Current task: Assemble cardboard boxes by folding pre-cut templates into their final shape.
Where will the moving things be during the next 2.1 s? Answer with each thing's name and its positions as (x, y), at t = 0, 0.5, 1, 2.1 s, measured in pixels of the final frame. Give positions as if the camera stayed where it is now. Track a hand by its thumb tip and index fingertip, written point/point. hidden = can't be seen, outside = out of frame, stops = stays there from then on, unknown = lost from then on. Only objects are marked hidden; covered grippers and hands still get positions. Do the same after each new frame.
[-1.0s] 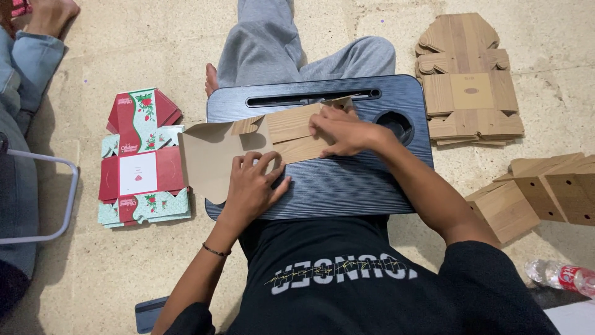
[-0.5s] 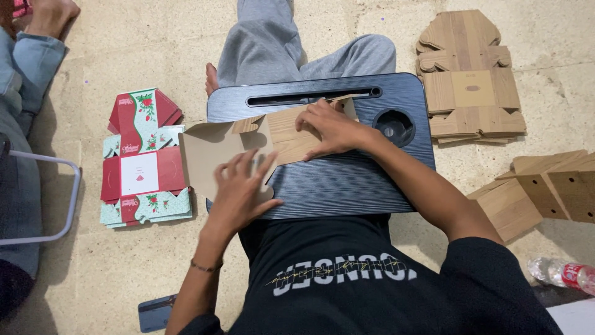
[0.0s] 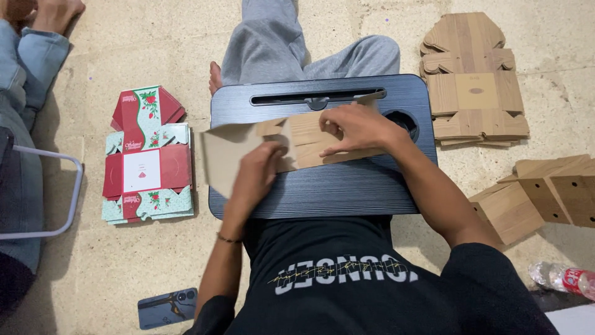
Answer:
left hand: (280, 153)/(286, 150) (280, 175)/(280, 163) (286, 182)/(290, 171) (277, 188)/(278, 178)
right hand: (322, 158)/(324, 133) (295, 162)/(303, 142) (289, 171)/(298, 148) (296, 170)/(296, 151)

